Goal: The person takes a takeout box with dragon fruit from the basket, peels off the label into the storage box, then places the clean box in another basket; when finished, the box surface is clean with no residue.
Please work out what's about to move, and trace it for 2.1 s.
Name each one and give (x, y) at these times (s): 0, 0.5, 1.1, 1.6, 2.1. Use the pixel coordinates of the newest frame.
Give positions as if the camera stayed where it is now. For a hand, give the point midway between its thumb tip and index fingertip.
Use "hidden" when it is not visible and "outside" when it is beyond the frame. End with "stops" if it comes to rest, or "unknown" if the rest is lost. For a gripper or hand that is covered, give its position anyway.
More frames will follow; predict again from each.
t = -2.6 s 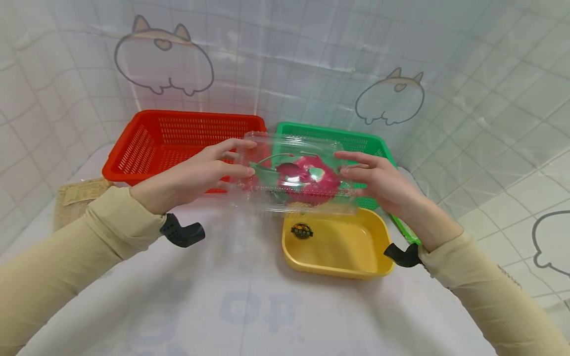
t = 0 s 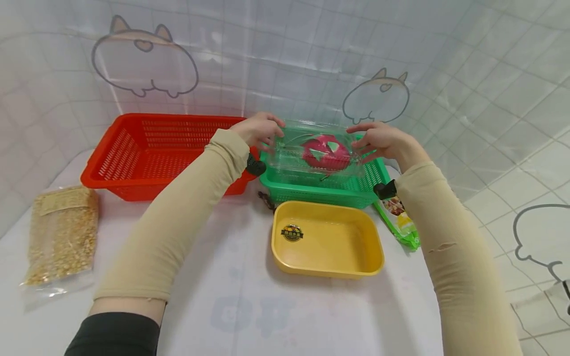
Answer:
clear plastic takeout box with dragon fruit: (316, 153) (321, 157) (320, 165) stops
left hand: (275, 129) (280, 135) (279, 144) (279, 146) (284, 151)
right hand: (343, 136) (349, 141) (348, 155) stops

